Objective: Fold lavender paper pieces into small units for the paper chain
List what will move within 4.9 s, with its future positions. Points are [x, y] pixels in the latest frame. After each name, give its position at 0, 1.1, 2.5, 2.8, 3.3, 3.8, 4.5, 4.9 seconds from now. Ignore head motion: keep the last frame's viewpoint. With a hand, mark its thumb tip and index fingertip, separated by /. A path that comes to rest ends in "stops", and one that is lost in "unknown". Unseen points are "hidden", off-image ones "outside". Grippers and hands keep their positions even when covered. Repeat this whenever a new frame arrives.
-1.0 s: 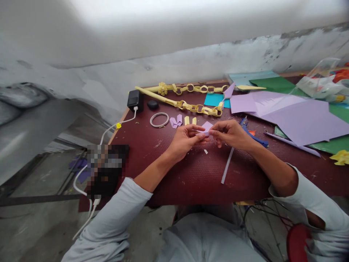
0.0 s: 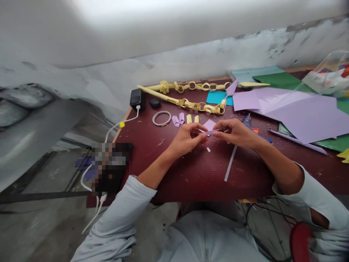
folded lavender paper unit: [209, 133] hidden hidden [168, 120] stops
small lavender paper square: [209, 125] [209, 125] [211, 132] [211, 132] [211, 132] [214, 134] [204, 124] [203, 127]
folded yellow paper unit: [189, 119] [189, 119] [192, 119] [185, 120] [174, 122] stops
right hand: [211, 134]/[213, 134] [209, 131]/[210, 131] [209, 131]/[207, 127] [209, 131]/[207, 127] [210, 132]/[207, 128] [210, 132]/[211, 132] [206, 127]/[212, 124] [208, 126]/[208, 127]

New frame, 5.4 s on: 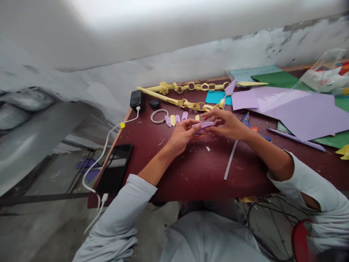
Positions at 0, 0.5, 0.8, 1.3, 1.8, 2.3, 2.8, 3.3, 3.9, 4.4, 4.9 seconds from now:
left hand: [204, 124]/[202, 124] [204, 127]/[203, 130] [207, 129]/[204, 130] [207, 129]/[201, 128] [208, 133]/[203, 123] [207, 133]/[204, 126] [206, 130]/[204, 126] [206, 127]/[204, 124] [207, 130]/[205, 123] [209, 132]/[208, 124] [206, 133]/[205, 124]
right hand: [205, 129]/[201, 122] [206, 130]/[206, 130] [208, 128]/[206, 128] [208, 126]/[205, 118] [208, 127]/[204, 120] [206, 131]/[203, 124] [207, 130]/[204, 131] [206, 126]/[206, 124] [207, 129]/[206, 123] [206, 133]/[206, 120] [215, 127]/[213, 113]

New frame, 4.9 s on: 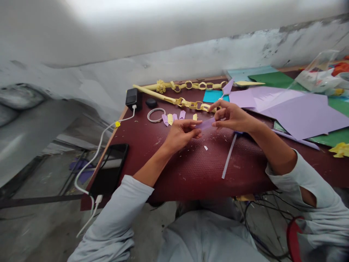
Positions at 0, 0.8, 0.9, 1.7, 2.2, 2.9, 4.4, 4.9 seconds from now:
small lavender paper square: [206, 124] [207, 126] [208, 127] [201, 129] [205, 124] [200, 123] [206, 131] [205, 137]
left hand: [204, 132]/[203, 123] [203, 133]/[204, 120] [203, 133]/[203, 122] [207, 132]/[201, 122] [204, 124]/[201, 122] [202, 123]/[195, 117] [202, 120]/[200, 123] [204, 126]/[197, 125]
right hand: [212, 126]/[211, 112] [205, 132]/[198, 117] [205, 132]/[198, 117] [205, 129]/[200, 116] [207, 128]/[205, 124] [203, 126]/[208, 128] [201, 124]/[206, 123] [202, 130]/[203, 129]

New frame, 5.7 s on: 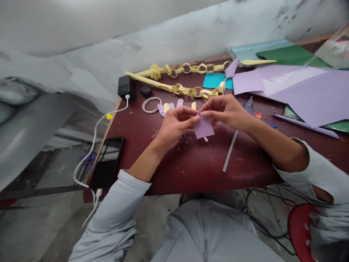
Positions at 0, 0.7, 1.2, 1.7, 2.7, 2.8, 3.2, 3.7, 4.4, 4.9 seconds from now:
left hand: [203, 117]/[198, 115] [203, 118]/[198, 116] [203, 119]/[199, 116] [205, 120]/[200, 119] [206, 122]/[200, 121] [206, 122]/[201, 121] [207, 121]/[200, 122] [207, 118]/[199, 121] [208, 120]/[197, 127] [207, 119]/[200, 121]
right hand: [199, 116]/[204, 115] [201, 121]/[204, 122] [200, 122]/[205, 121] [200, 123]/[204, 122] [200, 125]/[206, 127] stops

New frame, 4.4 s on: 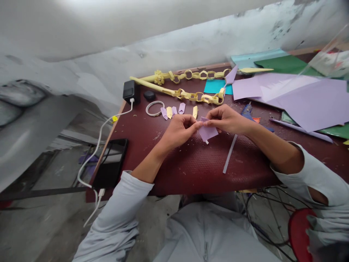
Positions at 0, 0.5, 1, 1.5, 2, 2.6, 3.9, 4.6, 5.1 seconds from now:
small lavender paper square: [208, 130] [207, 131] [202, 127] [210, 128] [209, 113] [206, 115] [199, 118] stops
left hand: [209, 123]/[199, 130] [208, 122]/[202, 125] [203, 118]/[196, 121] [208, 120]/[201, 123] [205, 124]/[199, 126] [204, 121]/[197, 120] [208, 127]/[201, 113] stops
right hand: [201, 125]/[208, 129] [202, 127]/[208, 130] [207, 122]/[213, 124] [202, 125]/[209, 126] [203, 126]/[205, 121] [205, 125]/[203, 106] [203, 125]/[207, 114] [204, 123]/[206, 114] [204, 124]/[204, 114]

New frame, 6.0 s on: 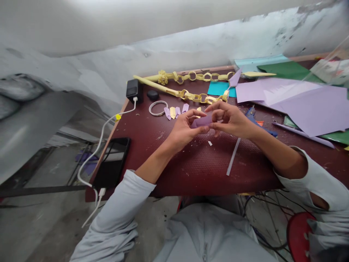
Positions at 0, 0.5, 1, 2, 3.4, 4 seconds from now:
small lavender paper square: [202, 122] [203, 121] [207, 128] [214, 130] [208, 122] [207, 118]
left hand: [214, 129]/[206, 117] [214, 126]/[206, 122] [211, 115]/[210, 128] [213, 122]/[207, 125] [210, 118]/[200, 121] [209, 120]/[201, 118]
right hand: [207, 127]/[207, 113] [207, 122]/[210, 119] [209, 120]/[211, 121] [206, 124]/[208, 125] [208, 129]/[210, 131] [211, 118]/[211, 116]

